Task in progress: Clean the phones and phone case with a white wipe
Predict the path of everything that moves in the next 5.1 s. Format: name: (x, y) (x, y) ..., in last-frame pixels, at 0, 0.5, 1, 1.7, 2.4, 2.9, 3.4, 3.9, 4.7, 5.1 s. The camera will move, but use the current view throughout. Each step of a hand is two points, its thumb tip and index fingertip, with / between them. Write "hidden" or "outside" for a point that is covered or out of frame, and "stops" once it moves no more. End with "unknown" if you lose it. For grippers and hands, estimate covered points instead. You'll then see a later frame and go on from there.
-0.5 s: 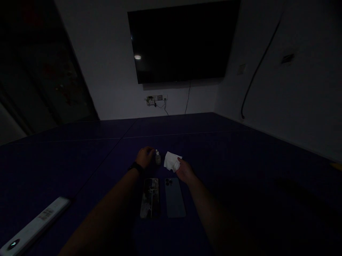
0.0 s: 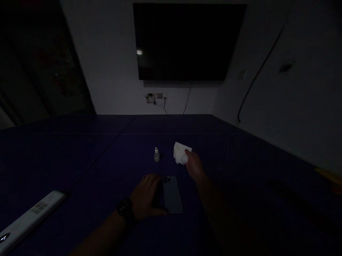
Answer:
white wipe: (181, 153) (180, 160) (178, 169) (174, 187) (177, 192) (179, 204) (176, 194) (170, 197) (170, 204) (172, 206)
left hand: (168, 217)/(165, 179) (157, 221)/(157, 181) (166, 222)/(165, 175) (169, 221)/(168, 173) stops

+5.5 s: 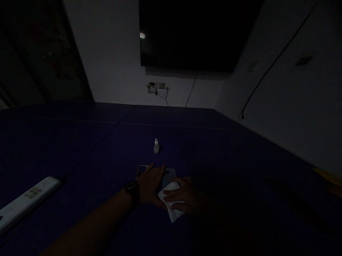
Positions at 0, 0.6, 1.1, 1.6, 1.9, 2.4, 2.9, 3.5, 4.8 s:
white wipe: (172, 201) (176, 179) (174, 175) (171, 173) (170, 174) (169, 174) (169, 177) (176, 182) (178, 191)
right hand: (174, 209)/(167, 202) (175, 184)/(169, 177) (176, 181)/(170, 174) (172, 179)/(165, 170) (171, 179)/(164, 169) (171, 180)/(164, 169) (170, 183)/(164, 171) (175, 183)/(170, 179) (176, 196)/(171, 190)

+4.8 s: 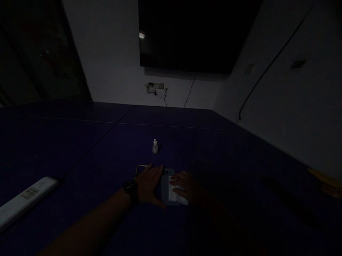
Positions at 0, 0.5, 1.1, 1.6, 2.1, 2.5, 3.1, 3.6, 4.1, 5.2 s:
white wipe: (176, 191) (176, 192) (178, 195) (177, 192) (181, 202) (177, 196) (172, 194) (174, 186) (171, 185) (174, 176)
right hand: (174, 195)/(169, 189) (174, 196)/(169, 189) (173, 199)/(169, 192) (173, 196)/(169, 189) (174, 203)/(171, 195) (173, 195)/(168, 190) (171, 200)/(162, 193) (171, 193)/(164, 184) (171, 192)/(163, 183) (172, 184)/(167, 173)

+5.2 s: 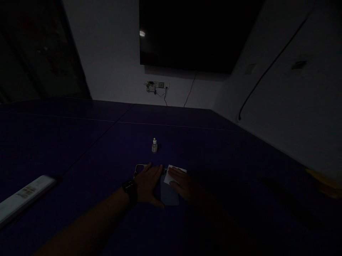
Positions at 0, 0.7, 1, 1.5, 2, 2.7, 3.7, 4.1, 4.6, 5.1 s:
white wipe: (173, 176) (169, 174) (174, 174) (171, 179) (174, 179) (167, 186) (171, 191) (169, 188) (171, 192) (176, 191)
right hand: (171, 183)/(166, 172) (164, 186)/(160, 170) (170, 183)/(166, 171) (168, 188)/(162, 177) (173, 189)/(167, 179) (167, 202)/(160, 183) (169, 198)/(162, 189) (167, 200)/(161, 185) (168, 199)/(161, 190) (171, 196)/(164, 193)

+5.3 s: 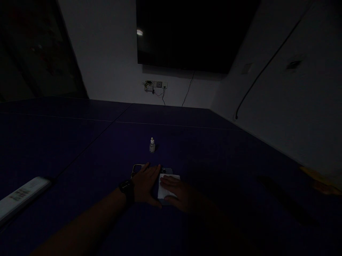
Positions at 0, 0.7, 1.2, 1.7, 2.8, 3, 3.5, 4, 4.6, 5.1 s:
white wipe: (168, 187) (176, 193) (173, 201) (169, 203) (166, 191) (165, 200) (165, 201) (174, 204) (172, 203) (172, 196)
right hand: (166, 200)/(159, 186) (171, 198)/(164, 198) (173, 204)/(168, 206) (166, 206)/(166, 206) (164, 195)/(160, 194) (163, 203)/(159, 201) (164, 205)/(160, 203) (170, 208)/(169, 206) (171, 204)/(168, 203) (170, 198)/(168, 198)

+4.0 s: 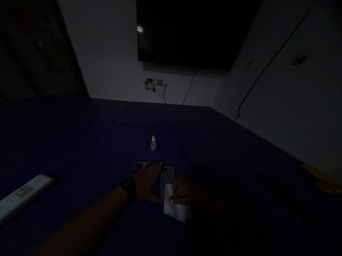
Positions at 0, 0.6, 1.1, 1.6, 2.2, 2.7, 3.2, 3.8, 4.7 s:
white wipe: (175, 202) (174, 200) (174, 194) (176, 197) (176, 195) (176, 192) (177, 197) (175, 190) (173, 189)
right hand: (171, 206)/(171, 203) (172, 202)/(170, 201) (172, 196)/(169, 195) (173, 196)/(171, 196) (174, 194)/(171, 193) (174, 194)/(172, 194) (175, 196)/(173, 197) (174, 192)/(171, 191) (173, 196)/(170, 188)

